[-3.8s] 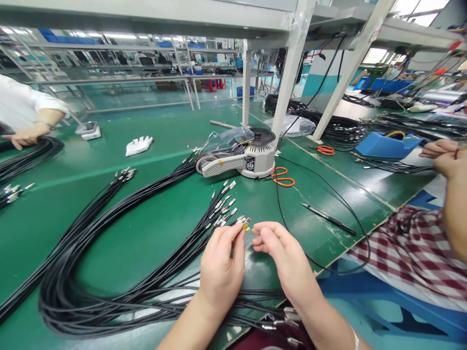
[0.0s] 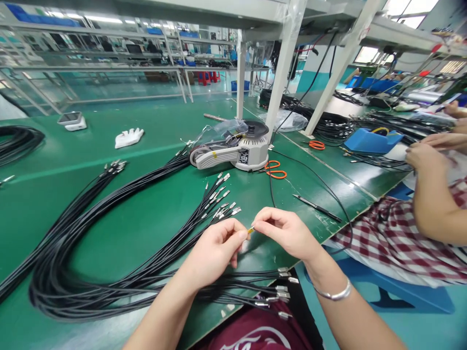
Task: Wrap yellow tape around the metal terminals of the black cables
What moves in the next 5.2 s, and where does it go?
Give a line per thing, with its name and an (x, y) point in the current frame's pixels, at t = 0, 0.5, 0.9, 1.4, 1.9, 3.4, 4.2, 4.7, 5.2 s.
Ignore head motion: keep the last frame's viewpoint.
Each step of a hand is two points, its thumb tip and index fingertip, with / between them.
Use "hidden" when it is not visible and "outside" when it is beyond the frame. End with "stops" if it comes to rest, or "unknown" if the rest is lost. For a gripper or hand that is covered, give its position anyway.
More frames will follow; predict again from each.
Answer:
black cable with metal terminal: (247, 232) (255, 233) (244, 238) (251, 238) (253, 240) (260, 252) hidden hidden hidden
piece of yellow tape: (251, 230) (254, 232) (255, 233) (258, 236) (258, 239) hidden hidden hidden hidden
left hand: (252, 233)/(247, 243) (257, 233)/(257, 244) (242, 244)/(242, 244) (256, 244)/(256, 251) (257, 244)/(267, 242) (262, 254)/(264, 264) (210, 218)/(219, 211) unknown
right hand: (255, 225)/(253, 227) (261, 232)/(259, 235) (261, 229)/(260, 232) (263, 233)/(262, 238) (265, 235)/(264, 241) (268, 250)/(268, 258) (291, 195)/(282, 196) (265, 133)/(252, 127) (240, 139)/(239, 140)

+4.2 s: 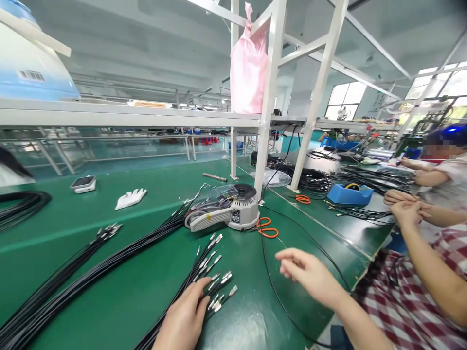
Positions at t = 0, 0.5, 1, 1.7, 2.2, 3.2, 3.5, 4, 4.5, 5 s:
black cable with metal terminal: hidden hidden hidden (214, 291) (211, 296) (217, 296) (219, 296) (222, 298) (235, 292) (242, 303)
piece of yellow tape: hidden hidden hidden (217, 291) (213, 303) (214, 290) (234, 299) (265, 303) (257, 288) (252, 287)
right hand: (285, 263)/(277, 262) (256, 196)/(245, 191) (235, 202)/(234, 203) (232, 293)/(218, 303) (233, 297)/(217, 300) (214, 294)/(213, 294) (237, 303)/(239, 306) (267, 310)/(265, 309) (258, 292)/(256, 294) (246, 298)/(252, 289)

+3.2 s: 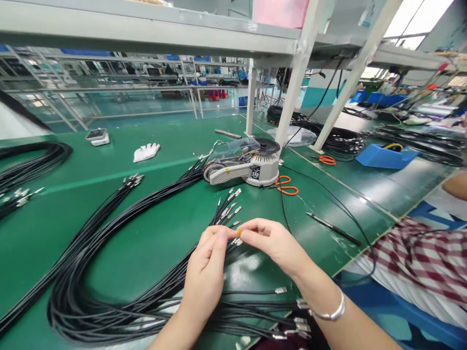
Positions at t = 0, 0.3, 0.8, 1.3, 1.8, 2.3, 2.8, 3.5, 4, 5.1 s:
black cable with metal terminal: (244, 237) (246, 237) (241, 238) (254, 235) (265, 244) (264, 245) (263, 243) stops
piece of yellow tape: (239, 232) (259, 240) (286, 246) (277, 233) (275, 232) (276, 230) (281, 247) (267, 252) (267, 254) (263, 249)
left hand: (225, 232)/(239, 237) (238, 238)/(245, 238) (240, 246)/(239, 246) (252, 236)/(253, 239) (266, 251)/(269, 245) (263, 252)/(266, 249) (261, 251)/(264, 248) (256, 255)/(264, 257) (256, 256)/(270, 254) (254, 255)/(262, 243)
right hand: (241, 235)/(238, 235) (263, 244)/(263, 246) (288, 251)/(284, 250) (280, 236)/(276, 238) (269, 241)/(273, 234) (269, 240)/(275, 232) (285, 250)/(277, 248) (275, 263)/(264, 253) stops

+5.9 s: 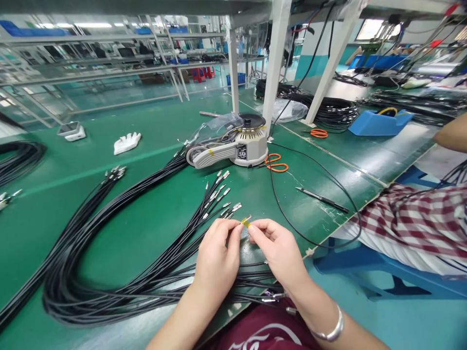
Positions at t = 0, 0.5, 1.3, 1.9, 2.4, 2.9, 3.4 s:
black cable with metal terminal: (243, 223) (241, 226) (239, 243) (254, 237) (246, 244) (255, 246) (259, 249)
piece of yellow tape: (246, 224) (243, 225) (241, 240) (258, 235) (260, 240) (262, 244) (265, 246)
left hand: (239, 229)/(242, 231) (241, 227)/(240, 237) (242, 245)/(239, 260) (251, 240)/(254, 247) (236, 250)/(240, 242) (254, 249)/(257, 253) (260, 250)/(261, 257)
right hand: (249, 227)/(248, 231) (246, 227)/(246, 231) (243, 240)/(242, 240) (264, 235)/(261, 234) (265, 238)/(268, 244) (268, 243)/(270, 248) (269, 245)/(271, 250)

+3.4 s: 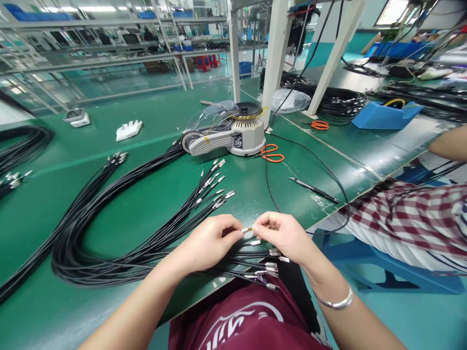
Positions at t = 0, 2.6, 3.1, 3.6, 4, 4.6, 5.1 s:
black cable with metal terminal: (244, 231) hidden hidden (232, 230) hidden hidden hidden
black cable with metal terminal: hidden hidden hidden (209, 201) (204, 205) (207, 212) (212, 209)
piece of yellow tape: hidden hidden hidden (259, 72) (214, 211) (214, 191) (219, 190)
right hand: (253, 228)/(255, 233) (266, 100)/(266, 104) (250, 98)/(251, 101) (253, 81)/(255, 87) (218, 218)/(217, 213) (210, 208)/(216, 192) (214, 206)/(225, 192)

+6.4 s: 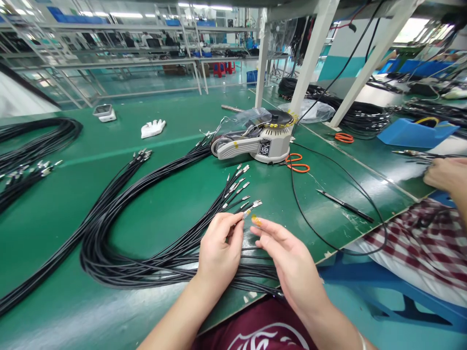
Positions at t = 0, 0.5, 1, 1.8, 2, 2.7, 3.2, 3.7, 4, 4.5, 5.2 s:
black cable with metal terminal: (244, 215) (243, 217) (243, 217) (244, 217) (243, 218) (244, 217) (243, 217) (239, 216) (242, 218) (242, 217) (235, 217)
piece of yellow tape: (255, 220) (249, 224) (249, 225) (248, 224) (248, 226) (248, 224) (246, 224) (241, 220) (245, 221) (246, 220) (238, 216)
left hand: (241, 225)/(247, 218) (238, 229)/(246, 228) (237, 230)/(249, 224) (238, 230)/(247, 223) (237, 230)/(245, 228) (236, 231)/(247, 222) (237, 231)/(246, 219) (236, 228)/(239, 221) (240, 228)/(243, 224) (239, 227)/(243, 225) (232, 225)/(236, 227)
right hand: (261, 232)/(258, 220) (255, 240)/(250, 224) (255, 239)/(248, 225) (257, 238)/(249, 225) (256, 239)/(248, 227) (257, 237)/(248, 224) (256, 234)/(247, 224) (260, 231)/(254, 219) (244, 227)/(250, 224) (250, 221)/(250, 226) (241, 224)/(247, 219)

